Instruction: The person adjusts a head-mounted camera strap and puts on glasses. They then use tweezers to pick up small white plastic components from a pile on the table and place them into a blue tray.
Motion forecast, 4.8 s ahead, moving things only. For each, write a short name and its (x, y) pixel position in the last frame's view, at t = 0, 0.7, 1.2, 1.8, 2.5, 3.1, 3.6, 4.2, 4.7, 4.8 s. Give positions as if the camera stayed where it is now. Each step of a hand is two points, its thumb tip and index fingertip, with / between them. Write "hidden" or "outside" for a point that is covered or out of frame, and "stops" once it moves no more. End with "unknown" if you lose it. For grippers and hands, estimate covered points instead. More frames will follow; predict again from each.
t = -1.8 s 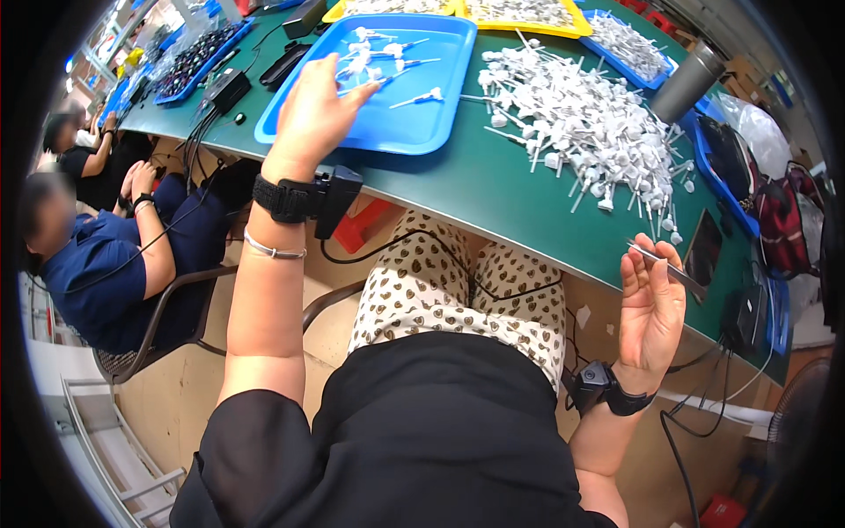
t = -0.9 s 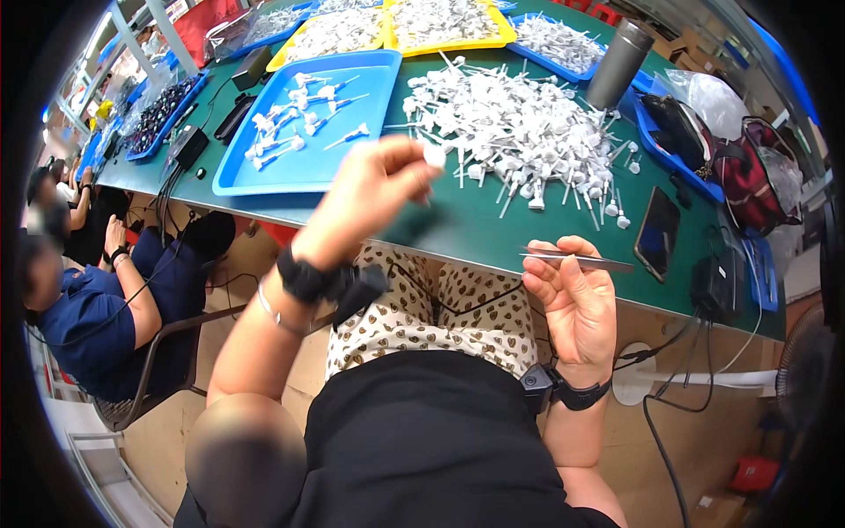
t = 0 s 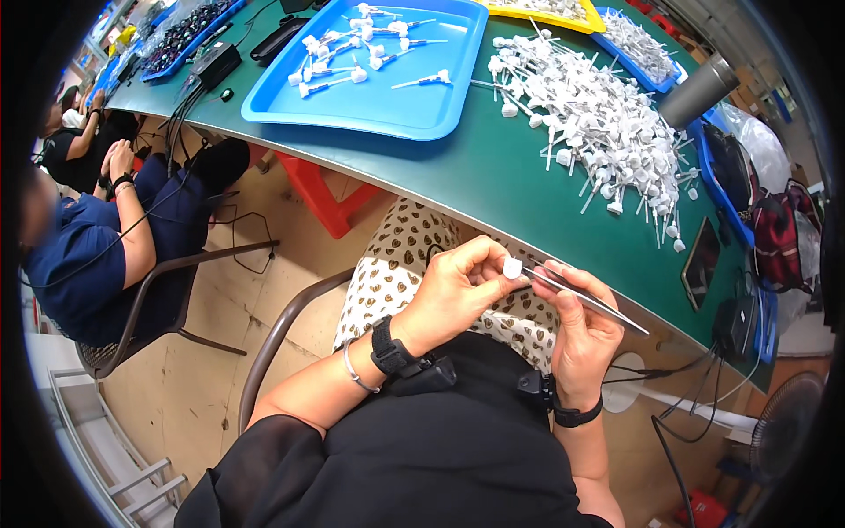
metal tweezers: (584, 298) (584, 311) (566, 340) (583, 315) (583, 313) (588, 304) stops
right hand: (561, 294)/(563, 267) (551, 296)/(555, 276) (528, 302)/(538, 293) (545, 296)/(550, 282) (544, 295)/(548, 280) (557, 289)/(553, 277) (558, 289)/(555, 275) (556, 287)/(552, 275) (553, 287)/(548, 276) (550, 288)/(544, 278)

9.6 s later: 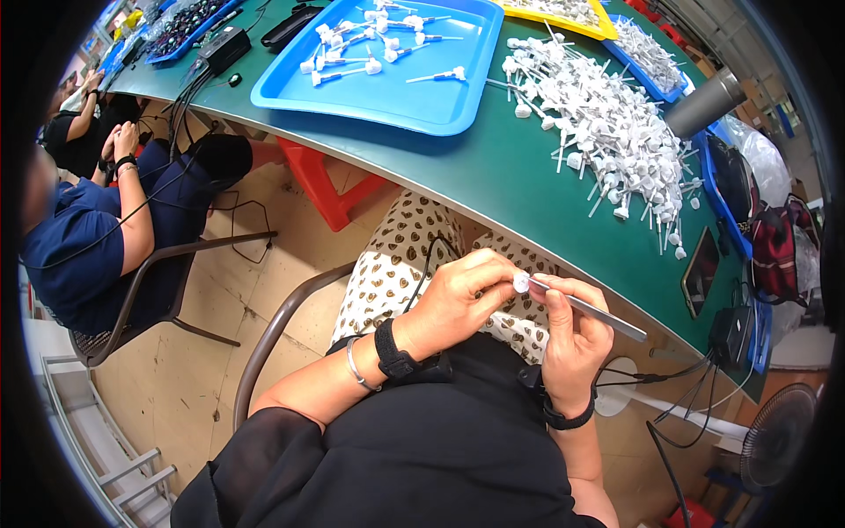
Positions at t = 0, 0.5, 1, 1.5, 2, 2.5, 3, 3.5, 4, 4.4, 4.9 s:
metal tweezers: (586, 308) (583, 312) (586, 308) (630, 286) (671, 293) (678, 295) (623, 292) (608, 313) (599, 320) (600, 314) (600, 310)
white plastic pump part: (522, 281) (520, 284) (516, 280) (522, 270) (477, 194) (420, 112) (365, 45) stops
white plastic pump part: (523, 110) (523, 110) (523, 110) (523, 110) (523, 110) (540, 186) (551, 276) (536, 278) (531, 286) stops
left hand: (513, 287)/(523, 275) (511, 289)/(522, 279) (508, 287)/(518, 279) (516, 274)/(526, 263) (475, 88)/(488, 50) (500, 101)/(514, 103) (550, 274)/(556, 262) (534, 287)/(537, 277) (526, 291)/(529, 282) stops
right hand: (549, 294)/(549, 281) (542, 293)/(545, 286) (548, 294)/(550, 280) (631, 286)/(622, 267) (671, 290)/(663, 271) (676, 292)/(671, 274) (615, 291)/(609, 266) (578, 302)/(585, 286) (558, 300)/(564, 287) (560, 296)/(564, 287) (562, 295)/(565, 287)

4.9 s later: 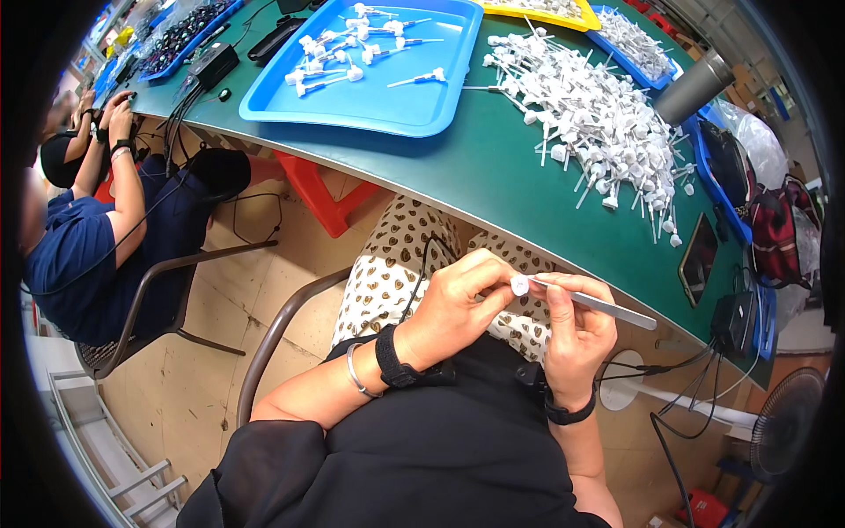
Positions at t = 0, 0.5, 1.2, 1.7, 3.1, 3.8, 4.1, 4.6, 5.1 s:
right hand: (552, 288)/(555, 280) (547, 293)/(553, 284) (547, 294)/(550, 284) (538, 299)/(546, 287) (545, 291)/(549, 281) (550, 291)/(551, 281) (538, 295)/(541, 291) (546, 294)/(552, 281) (537, 296)/(541, 282)

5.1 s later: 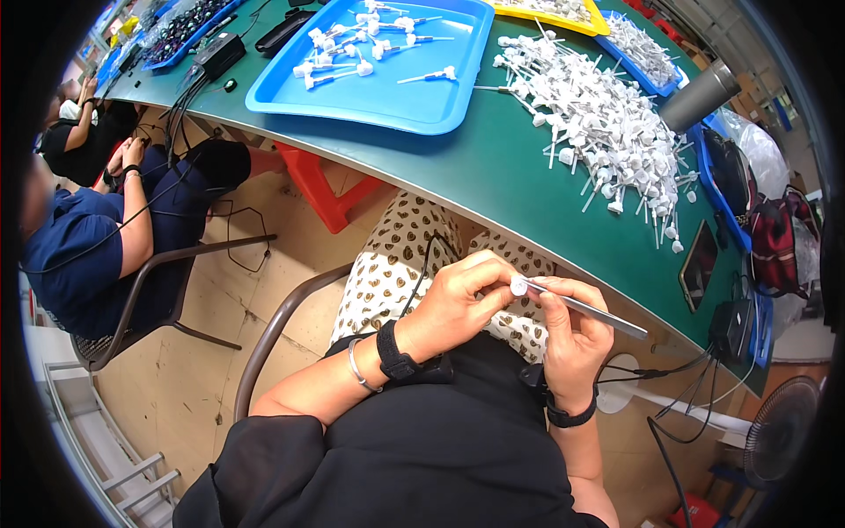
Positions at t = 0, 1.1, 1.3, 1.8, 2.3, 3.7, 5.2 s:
metal tweezers: (586, 309) (587, 309) (581, 316) (612, 293) (654, 290) (600, 268) (582, 305)
white plastic pump part: hidden hidden hidden hidden hidden (527, 248) (512, 284)
left hand: (515, 291)/(518, 282) (516, 293)/(518, 284) (511, 294)/(516, 285) (513, 283)/(516, 282) (402, 40)/(404, 12) (528, 260)/(528, 253) (508, 288)/(509, 280)
right hand: (542, 298)/(546, 284) (542, 294)/(547, 287) (534, 296)/(540, 291) (587, 283)/(591, 266) (638, 280)/(638, 263) (590, 271)/(587, 246) (543, 293)/(544, 280)

